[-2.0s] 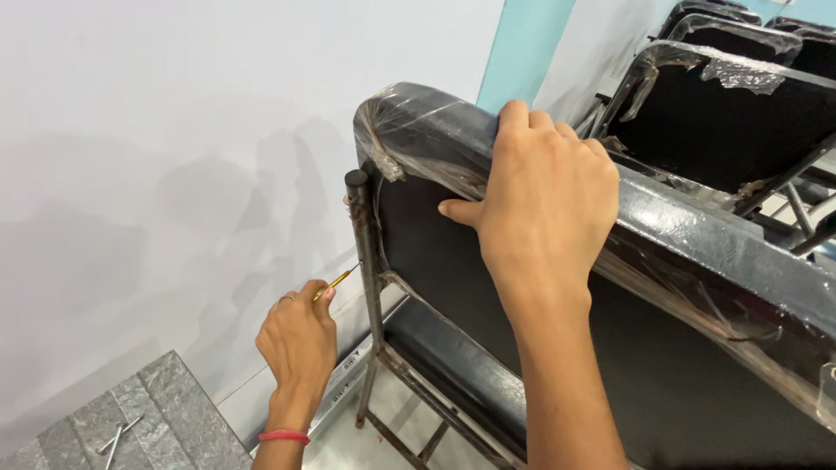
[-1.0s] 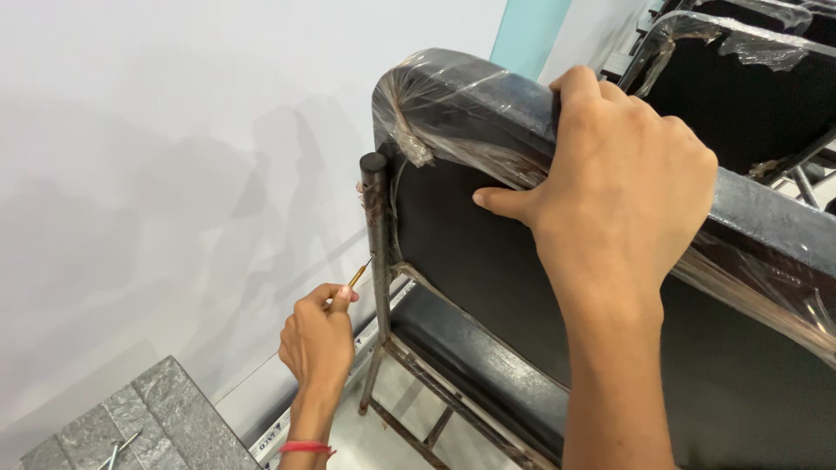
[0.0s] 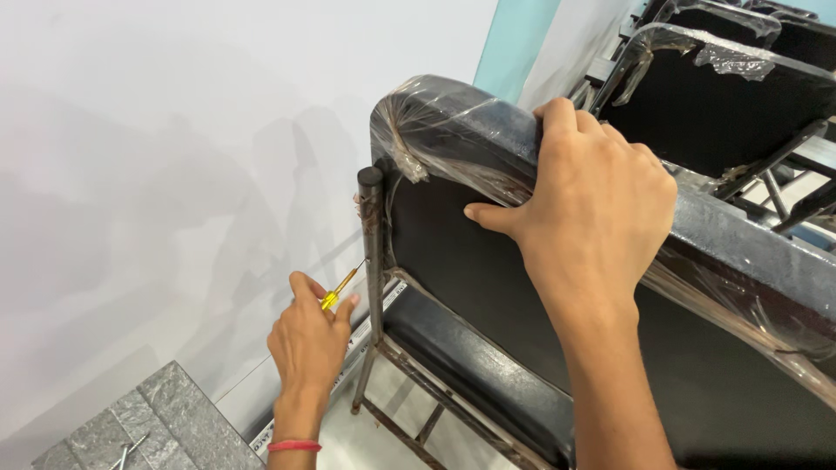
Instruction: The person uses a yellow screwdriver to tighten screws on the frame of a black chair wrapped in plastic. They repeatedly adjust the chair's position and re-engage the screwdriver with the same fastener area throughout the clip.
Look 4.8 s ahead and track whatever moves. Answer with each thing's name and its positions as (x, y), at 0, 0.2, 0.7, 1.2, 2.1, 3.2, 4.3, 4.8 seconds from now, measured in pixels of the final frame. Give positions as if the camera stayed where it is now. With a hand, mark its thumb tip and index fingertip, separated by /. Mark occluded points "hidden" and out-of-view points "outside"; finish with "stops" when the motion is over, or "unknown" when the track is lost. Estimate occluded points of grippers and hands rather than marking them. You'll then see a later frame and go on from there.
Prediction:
yellow screwdriver: (332, 296) (329, 297) (337, 298) (333, 299) (345, 292) (340, 295) (352, 312) (353, 315)
black chair wrapped in plastic: (522, 307) (521, 303) (519, 303) (520, 302) (518, 301) (525, 301) (523, 293) (551, 301)
left hand: (352, 300)/(318, 300) (341, 294)/(315, 296) (347, 296)/(330, 297) (344, 296)/(326, 299) (347, 296)/(346, 314) (352, 281)/(331, 297) (343, 296)/(356, 315) (346, 295)/(360, 316)
right hand: (478, 217)/(559, 152) (476, 214)/(556, 150) (476, 218)/(555, 150) (476, 216)/(556, 147) (480, 217)/(556, 143) (478, 218)/(555, 146) (473, 214)/(540, 145) (485, 215)/(548, 150)

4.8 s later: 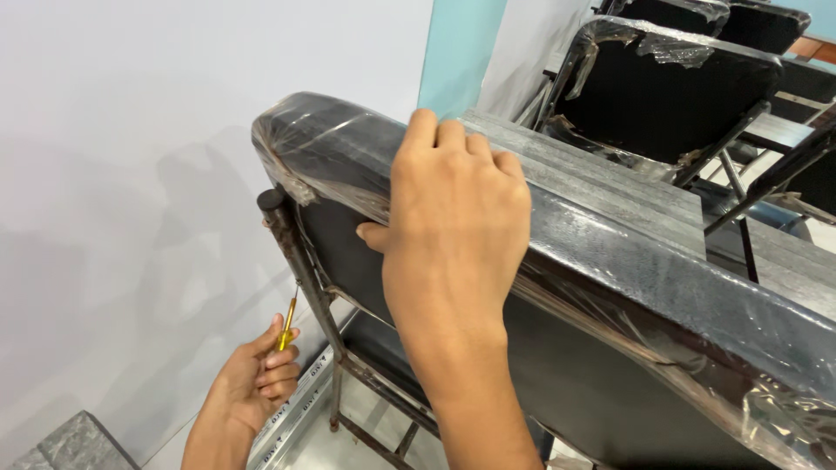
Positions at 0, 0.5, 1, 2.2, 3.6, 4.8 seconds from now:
black chair wrapped in plastic: (438, 320) (441, 325) (428, 322) (428, 337) (424, 335) (489, 336)
left hand: (276, 315)/(294, 336) (272, 323)/(286, 342) (270, 320)/(285, 341) (287, 330)/(269, 349) (278, 320)/(288, 344) (290, 325)/(293, 352)
right hand: (373, 233)/(421, 164) (372, 227)/(430, 159) (368, 223)/(430, 159) (361, 232)/(425, 155) (362, 233)/(438, 169) (377, 241)/(425, 163)

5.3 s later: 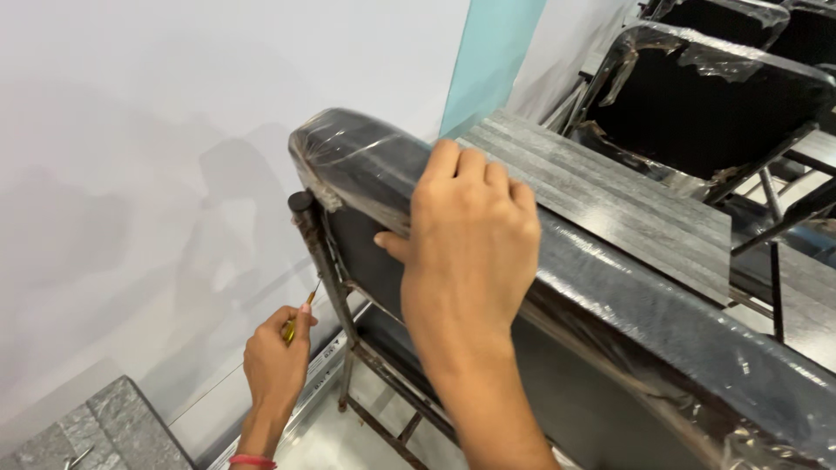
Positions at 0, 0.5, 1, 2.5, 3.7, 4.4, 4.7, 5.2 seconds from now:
black chair wrapped in plastic: (451, 339) (433, 339) (431, 330) (412, 325) (414, 322) (413, 321) (419, 324) (427, 336)
left hand: (305, 307)/(312, 327) (299, 307)/(303, 320) (299, 306)/(303, 319) (298, 302)/(301, 320) (304, 311)/(290, 325) (314, 313)/(296, 326) (310, 308)/(289, 325) (301, 310)/(295, 297)

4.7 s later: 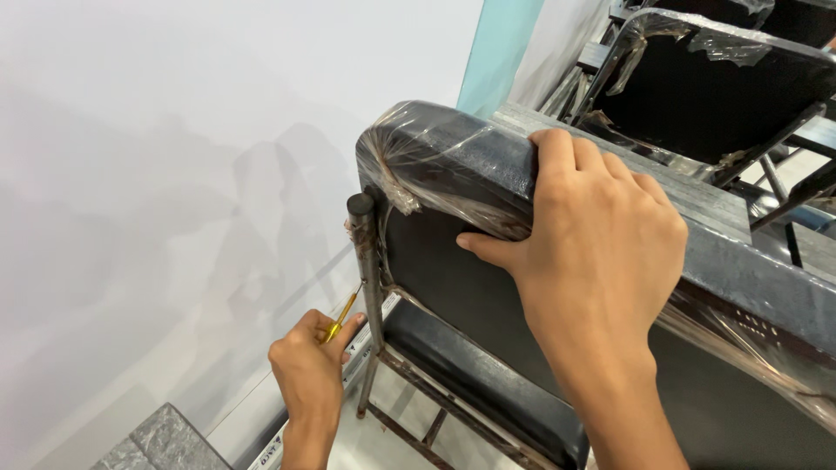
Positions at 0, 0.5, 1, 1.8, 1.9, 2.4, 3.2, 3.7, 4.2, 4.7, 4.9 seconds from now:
yellow screwdriver: (334, 328) (348, 325) (337, 321) (349, 327) (355, 329) (340, 326) (340, 320) (347, 314) (337, 313) (338, 329) (340, 325)
black chair wrapped in plastic: (517, 330) (534, 344) (526, 338) (515, 336) (519, 335) (518, 335) (512, 334) stops
left hand: (359, 318)/(337, 337) (351, 321)/(342, 307) (343, 308)/(336, 324) (345, 303)/(354, 327) (349, 302)/(360, 329) (348, 326)/(335, 333) (342, 322)/(337, 324) (344, 322)/(355, 334) (333, 321)/(332, 325) (345, 323)/(348, 331) (347, 324)/(353, 342)

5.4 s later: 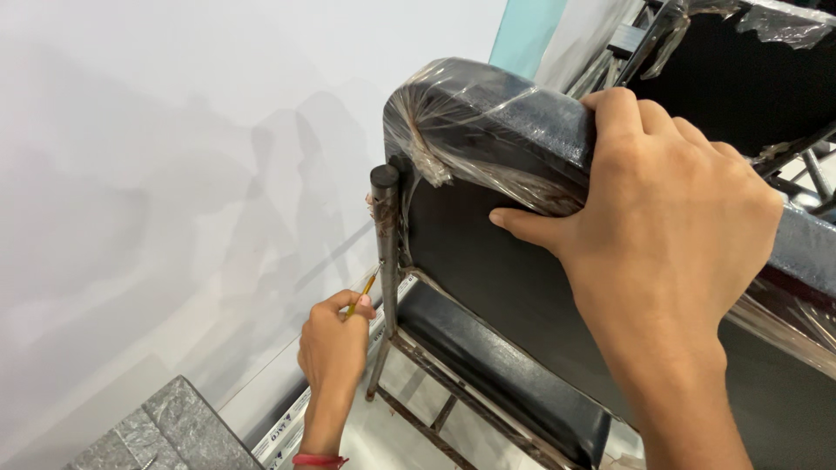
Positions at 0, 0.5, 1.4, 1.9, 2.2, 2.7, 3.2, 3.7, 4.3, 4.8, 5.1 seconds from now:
yellow screwdriver: (358, 300) (362, 294) (369, 314) (386, 323) (374, 311) (362, 294) (367, 294) (345, 293) (361, 291) (358, 295) (367, 288)
left hand: (362, 305)/(368, 316) (368, 291)/(355, 306) (374, 284)/(375, 317) (383, 290)/(397, 325) (381, 317)/(368, 316) (357, 308)/(353, 303) (362, 303)/(359, 299) (344, 300)/(339, 290) (356, 301)/(353, 295) (365, 291)/(352, 305) (367, 288)/(374, 319)
right hand: (510, 217)/(612, 140) (510, 222)/(613, 143) (511, 223)/(616, 154) (513, 230)/(618, 133) (506, 225)/(614, 144) (507, 222)/(613, 144) (510, 222)/(619, 155) (510, 221)/(621, 152) (512, 212)/(613, 129) (518, 208)/(619, 116) (518, 207)/(621, 122)

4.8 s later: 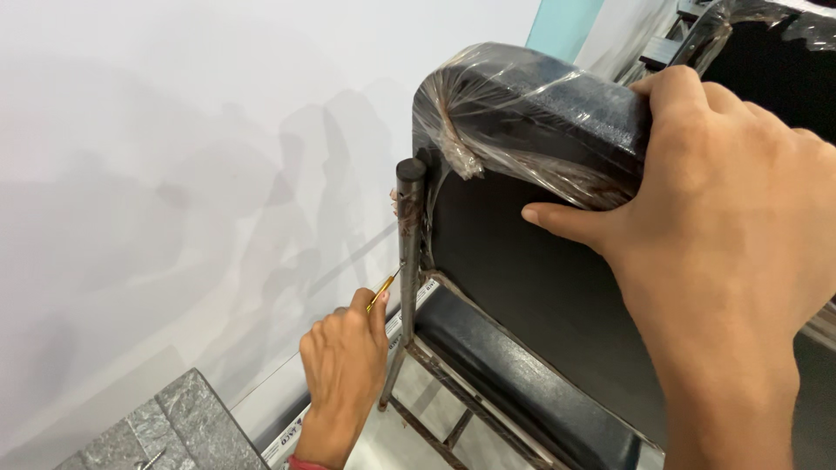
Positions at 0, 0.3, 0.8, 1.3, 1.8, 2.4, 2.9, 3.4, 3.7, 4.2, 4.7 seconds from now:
yellow screwdriver: (376, 298) (386, 290) (389, 316) (384, 308) (373, 302) (389, 320) (382, 309) (371, 304) (376, 304) (380, 300) (379, 307)
left hand: (383, 294)/(369, 307) (385, 290)/(391, 323) (392, 289)/(396, 315) (393, 310)/(374, 315) (380, 304)/(383, 318) (385, 299)/(396, 310) (384, 306)/(387, 301) (378, 297)/(379, 300) (379, 298)/(384, 307) (379, 301)/(388, 320) (398, 294)/(385, 308)
right hand: (546, 210)/(659, 112) (546, 209)/(661, 119) (545, 221)/(666, 136) (535, 214)/(649, 136) (536, 216)/(653, 144) (534, 218)/(654, 146) (537, 218)/(648, 140) (535, 220)/(648, 137) (536, 222)/(655, 136) (540, 223)/(660, 137) (540, 222)/(657, 130)

